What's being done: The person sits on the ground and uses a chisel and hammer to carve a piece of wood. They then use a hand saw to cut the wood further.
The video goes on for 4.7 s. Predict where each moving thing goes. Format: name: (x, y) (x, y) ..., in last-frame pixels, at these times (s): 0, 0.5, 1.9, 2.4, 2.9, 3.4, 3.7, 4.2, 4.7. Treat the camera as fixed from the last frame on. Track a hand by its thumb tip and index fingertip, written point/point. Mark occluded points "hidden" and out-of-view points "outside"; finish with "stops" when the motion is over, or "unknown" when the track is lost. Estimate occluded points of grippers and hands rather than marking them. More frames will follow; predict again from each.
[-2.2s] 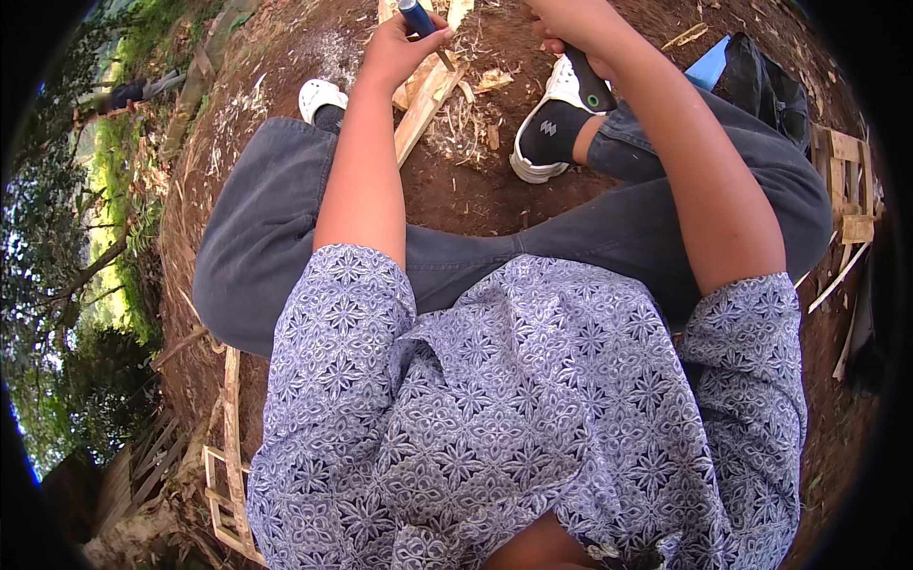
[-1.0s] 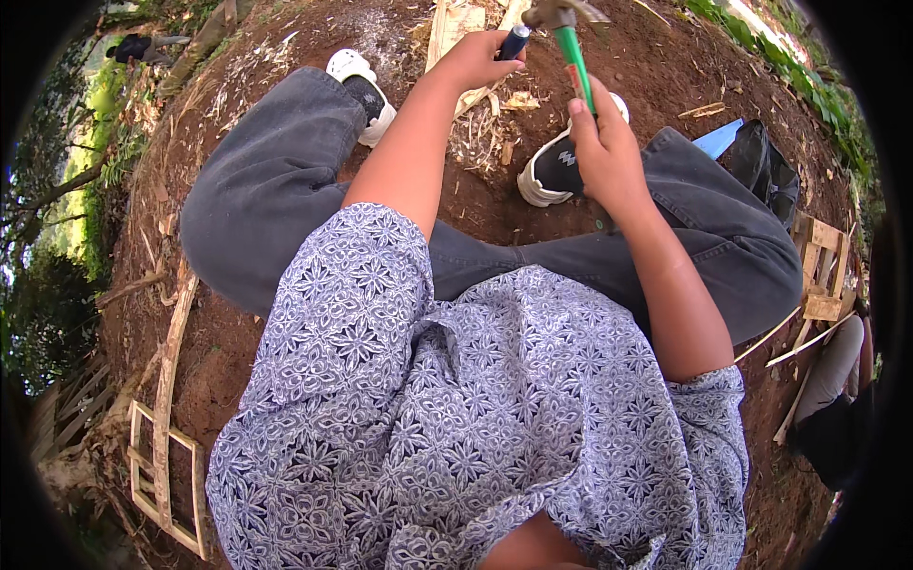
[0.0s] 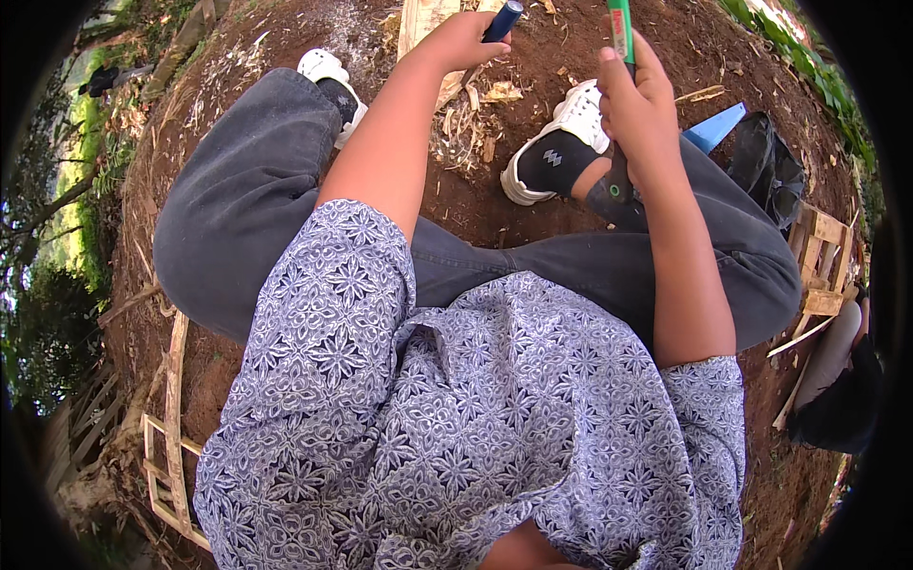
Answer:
blue-handled chisel: (496, 28) (487, 6) (428, 34) (429, 37) (462, 41) (465, 42) (448, 37) (440, 32) (439, 30)
hammer with green and black handle: (623, 54) (615, 62) (578, 82) (576, 83) (597, 42) (539, 61) (523, 33) (485, 32) (500, 8)
left hand: (508, 45)/(503, 38) (494, 17)/outside (461, 29)/(430, 28) (461, 31)/(429, 30) (478, 49)/(460, 38) (489, 48)/(468, 37) (470, 38)/(451, 36) (452, 32)/(438, 32) (445, 31)/(433, 31)
right hand: (605, 48)/(605, 30) (590, 57)/(588, 34) (552, 84)/(549, 72) (549, 84)/(548, 71) (550, 55)/(535, 8) (524, 59)/(520, 22) (508, 37)/(504, 9) (468, 25)/(461, 3) (462, 12)/outside

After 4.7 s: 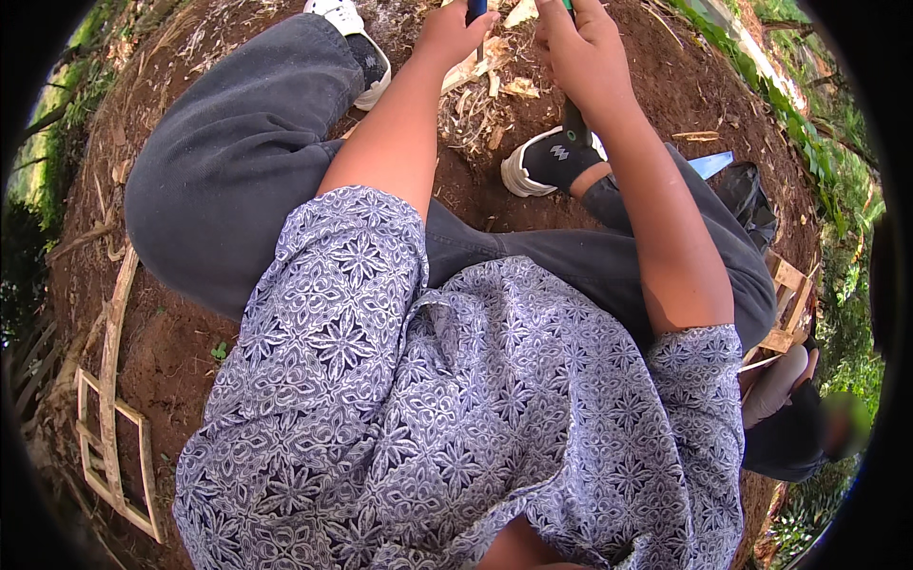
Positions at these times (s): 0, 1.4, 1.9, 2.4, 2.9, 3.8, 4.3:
blue-handled chisel: (476, 17) (409, 44) (503, 12) (506, 13) (508, 16) (523, 17) (521, 11)
hammer with green and black handle: (568, 14) (663, 93) (660, 94) (653, 93) (655, 83) (619, 22) (659, 15)
left hand: (483, 19)/(469, 17) (412, 19)/(412, 38) (513, 12)/outside (517, 17)/(506, 3) (526, 26)/(509, 8) (544, 31)/(522, 11) (537, 29)/(520, 7)
right hand: (535, 6)/outside (648, 86)/(625, 60) (644, 87)/(624, 50) (636, 88)/(615, 57) (664, 62)/(643, 26) (619, 24)/outside (619, 23)/(625, 2)

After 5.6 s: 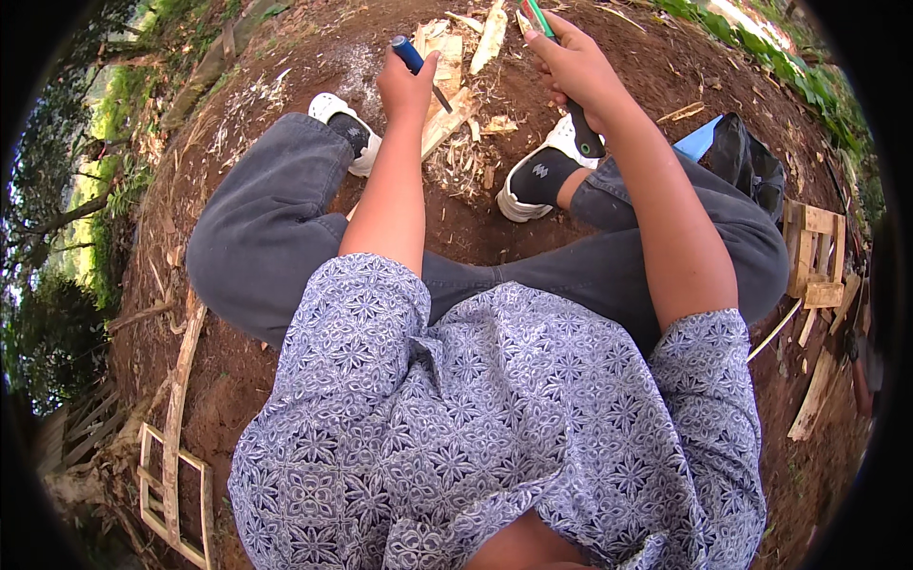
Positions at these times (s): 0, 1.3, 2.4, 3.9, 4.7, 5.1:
blue-handled chisel: (419, 70) (452, 81) (437, 80) (416, 71) (453, 72) (459, 135)
hammer with green and black handle: (548, 33) (508, 99) (536, 52) (492, 68) (506, 69) (503, 69)
long narrow wooden strip: (432, 137) (432, 137) (432, 137) (432, 137) (447, 168) (374, 223)
left hand: (441, 56)/(409, 59) (468, 81)/(449, 87) (462, 72)/(455, 88) (427, 54)/(425, 64) (477, 77)/(473, 86) (492, 154)/(478, 130)
right hand: (527, 33)/(512, 13) (492, 98)/(490, 70) (521, 60)/(508, 41) (478, 77)/(473, 52) (489, 78)/(482, 52) (485, 77)/(483, 48)

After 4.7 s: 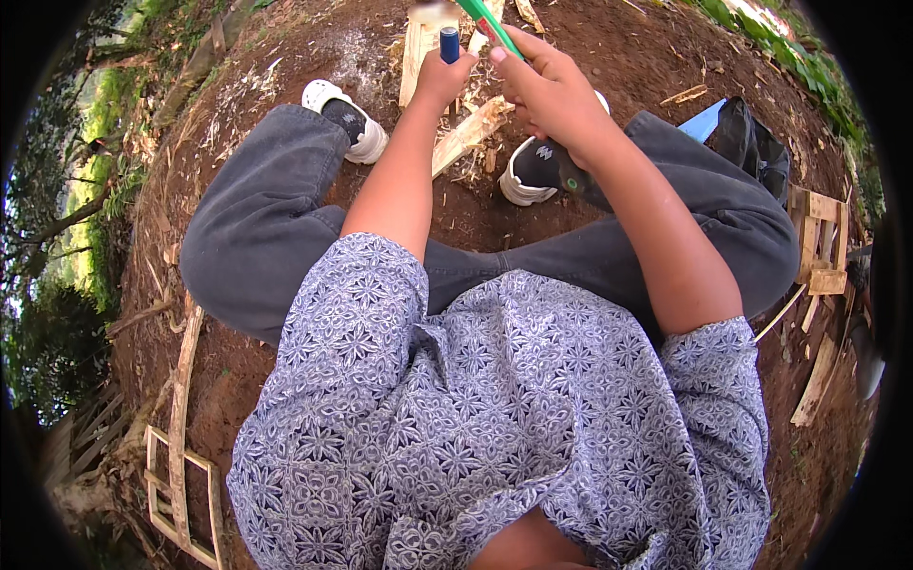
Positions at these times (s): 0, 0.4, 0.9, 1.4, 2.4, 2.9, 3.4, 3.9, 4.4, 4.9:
blue-handled chisel: (449, 53) (457, 117) (435, 63) (431, 50) (432, 77) (418, 57) (414, 56) (423, 57) (427, 54) (420, 59)
hammer with green and black handle: (509, 46) (506, 46) (512, 49) (510, 54) (504, 76) (527, 60) (518, 55) (481, 38) outside (458, 19)
long narrow wooden strip: (447, 151) (372, 210) (429, 121) (357, 185) stops
left hand: (475, 57)/(471, 66) (492, 136)/(477, 111) (458, 69)/(439, 67) (455, 38)/(449, 53) (453, 63)/(448, 73) (427, 36)/(419, 40) (427, 43)/(426, 56) (439, 47)/(439, 66) (440, 41)/(442, 56) (443, 45)/(446, 61)
right hand: (491, 56)/(483, 29) (487, 54)/(483, 25) (492, 55)/(483, 30) (492, 57)/(470, 45) (499, 76)/(488, 43) (503, 54)/(491, 15) (496, 52)/(483, 14) (459, 63)/(453, 20) (402, 25)/outside (450, 26)/(443, 8)

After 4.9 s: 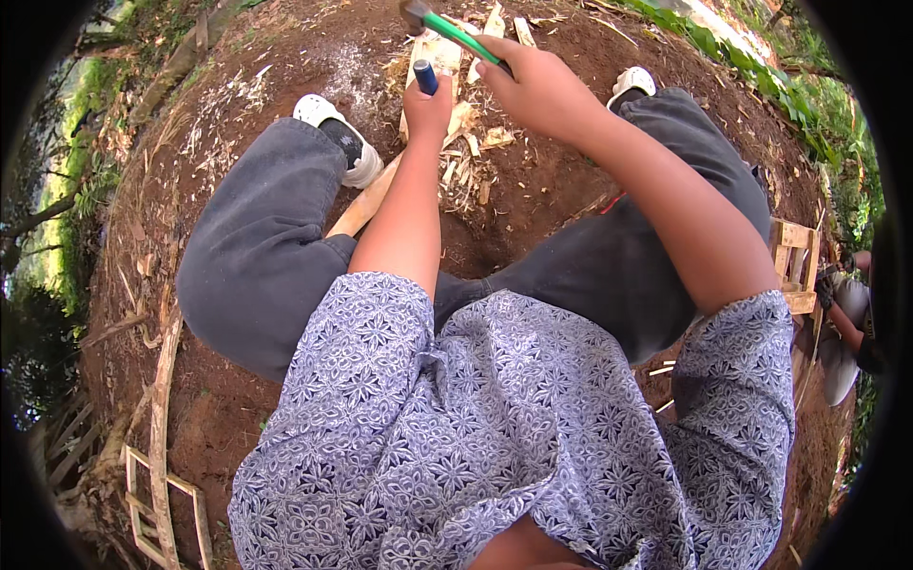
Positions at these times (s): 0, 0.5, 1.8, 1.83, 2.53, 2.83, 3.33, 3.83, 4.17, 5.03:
blue-handled chisel: (428, 84) (416, 93) (440, 75) (434, 77) (413, 72) (420, 78) (433, 76) (413, 81) (400, 90) (433, 74)
hammer with green and black handle: (492, 58) (478, 53) (509, 55) (519, 58) (610, 157) (614, 164) (509, 70) (494, 61) (515, 61) (544, 82)
left hand: (453, 72)/(453, 88) (433, 75)/(434, 87) (460, 62)/(459, 78) (458, 64)/(457, 80) (431, 58)/(431, 69) (438, 69)/(434, 81) (446, 71)/(443, 89) (430, 67)/(430, 76) (406, 60)/(404, 70) (443, 54)/(443, 66)
right hand: (486, 66)/(477, 43) (458, 60)/(444, 38) (497, 58)/(486, 44) (495, 43)/(479, 28) (530, 42)/(523, 38) (519, 19)/(505, 8) (502, 65)/(499, 63) (476, 74)/(481, 77) (498, 70)/(489, 69) (529, 84)/(529, 104)

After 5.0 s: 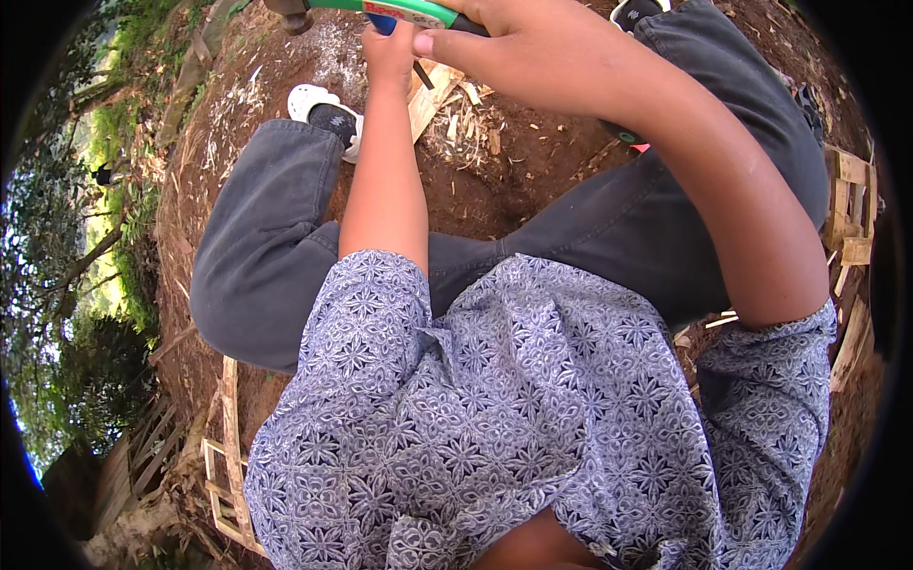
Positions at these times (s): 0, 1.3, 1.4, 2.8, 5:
blue-handled chisel: (395, 38) (375, 47) (382, 41) (405, 25) hidden
hammer with green and black handle: (451, 20) (414, 26) (413, 26) outside hidden
long narrow wooden strip: (421, 114) (421, 114) (421, 114) (421, 114) (337, 73)
left hand: (398, 15)/(404, 27) (385, 35)/(390, 47) (385, 36)/(391, 47) (417, 14)/(416, 24) outside
right hand: (423, 32)/(451, 51) (366, 19)/(397, 26) (391, 29)/(424, 31) (397, 6)/(421, 29) unknown

